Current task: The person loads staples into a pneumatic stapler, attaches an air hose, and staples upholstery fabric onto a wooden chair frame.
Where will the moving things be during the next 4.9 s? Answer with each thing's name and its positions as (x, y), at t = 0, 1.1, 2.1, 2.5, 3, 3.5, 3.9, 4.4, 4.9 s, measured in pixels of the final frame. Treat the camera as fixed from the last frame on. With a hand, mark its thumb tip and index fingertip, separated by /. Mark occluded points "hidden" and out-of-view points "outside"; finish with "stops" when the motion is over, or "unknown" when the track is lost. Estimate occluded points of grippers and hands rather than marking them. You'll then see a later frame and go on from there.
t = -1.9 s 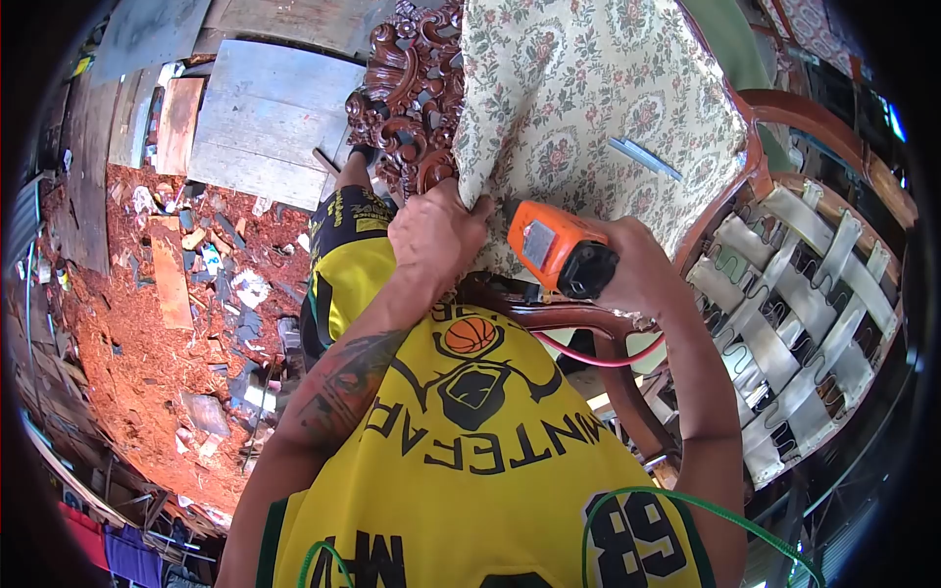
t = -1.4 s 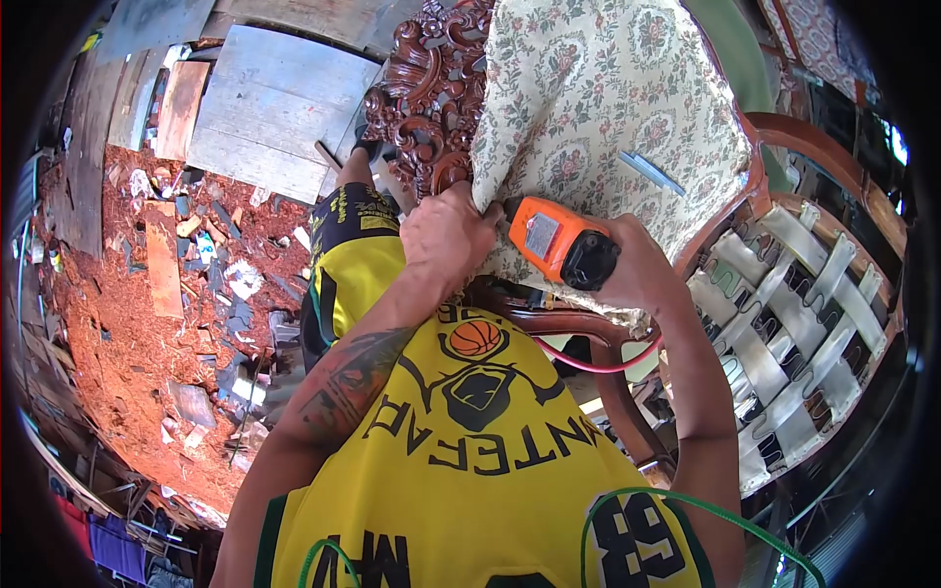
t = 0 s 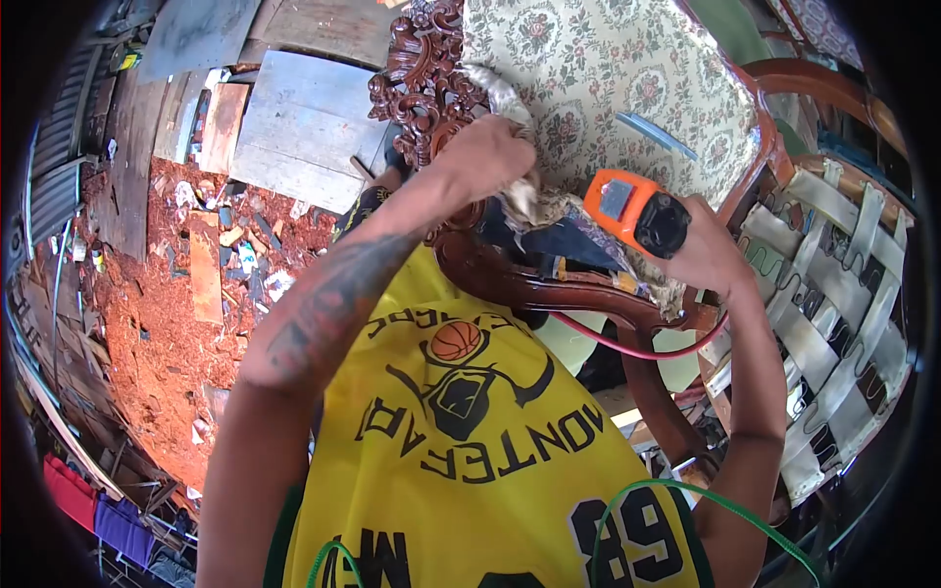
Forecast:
orange pneumatic stapler: (634, 212) (625, 231) (550, 217) (545, 208) (640, 221) (631, 232) (601, 246) (608, 244) (574, 242)
floral upholstery fabric: (606, 112) (613, 122) (594, 114) (590, 111) (610, 121) (583, 132) (593, 129) (589, 125) (586, 125)
left hand: (526, 164)/(508, 170) (507, 195)/(451, 167) (485, 193)/(449, 197) (489, 193)/(453, 197) (541, 251)/(512, 235) (449, 198)/(445, 192) (493, 218)/(444, 215) (480, 204)/(457, 202) (484, 223)/(458, 208)
right hand: (641, 247)/(638, 219) (645, 267)/(628, 218) (578, 240)/(562, 210) (575, 232)/(552, 197) (653, 263)/(648, 222) (644, 272)/(636, 227) (624, 271)/(609, 230) (622, 279)/(613, 231) (596, 275)/(579, 230)

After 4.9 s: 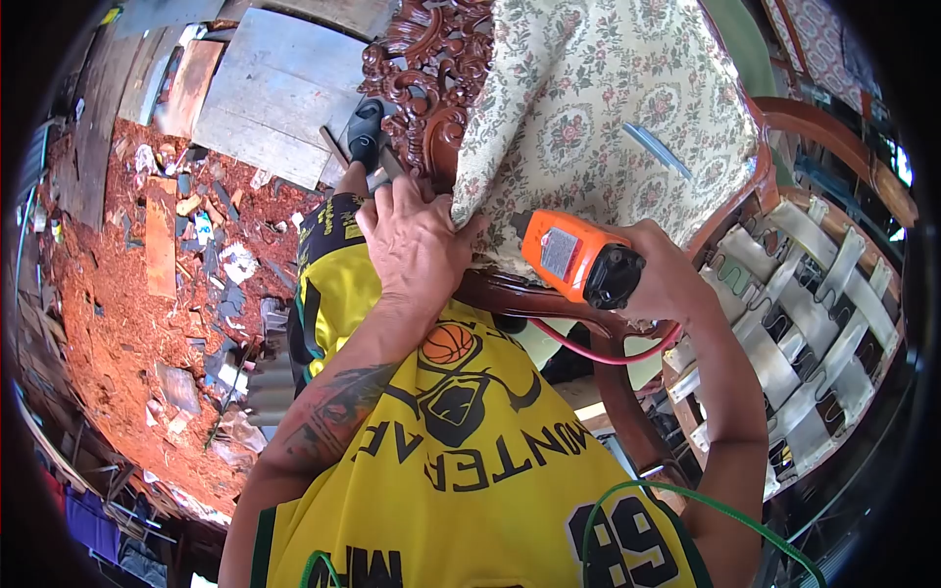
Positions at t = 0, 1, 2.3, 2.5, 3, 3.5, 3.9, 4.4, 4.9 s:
orange pneumatic stapler: (578, 259) (549, 241) (636, 241) (627, 241) (592, 272) (596, 271) (580, 273) (541, 265) (536, 260)
floral upholstery fabric: (601, 135) (590, 131) (627, 147) (616, 146) (603, 143) (600, 141) (602, 139) (594, 135) (588, 132)
left hand: (477, 223)/(449, 204) (468, 222)/(461, 199) (552, 238)/(529, 214) (516, 207)/(513, 203) (499, 218)/(435, 199) (486, 225)/(448, 228) (486, 241)/(451, 219) (472, 235)/(451, 203) (466, 232)/(452, 207)
right hand: (597, 296)/(584, 247) (573, 273)/(554, 229) (640, 277)/(645, 252) (640, 278)/(638, 252) (616, 303)/(606, 260) (622, 311)/(600, 257) (602, 309)/(586, 255) (570, 298)/(540, 246) (564, 295)/(532, 239)

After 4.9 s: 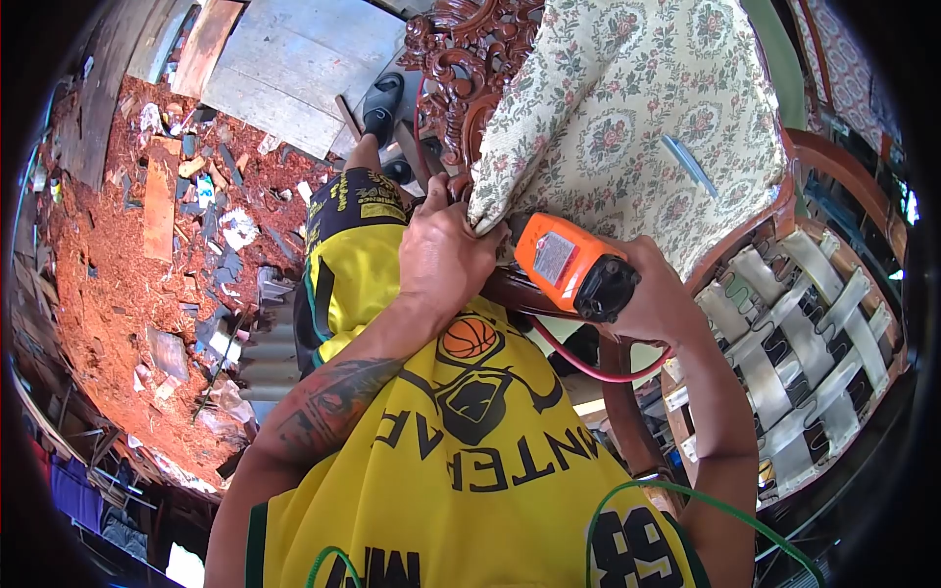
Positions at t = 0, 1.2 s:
orange pneumatic stapler: (573, 266) (646, 257)
floral upholstery fabric: (635, 141) (662, 148)
left hand: (498, 226)/(485, 198) (520, 290)/(527, 246)
right hand: (596, 304)/(572, 245) (645, 302)/(661, 257)

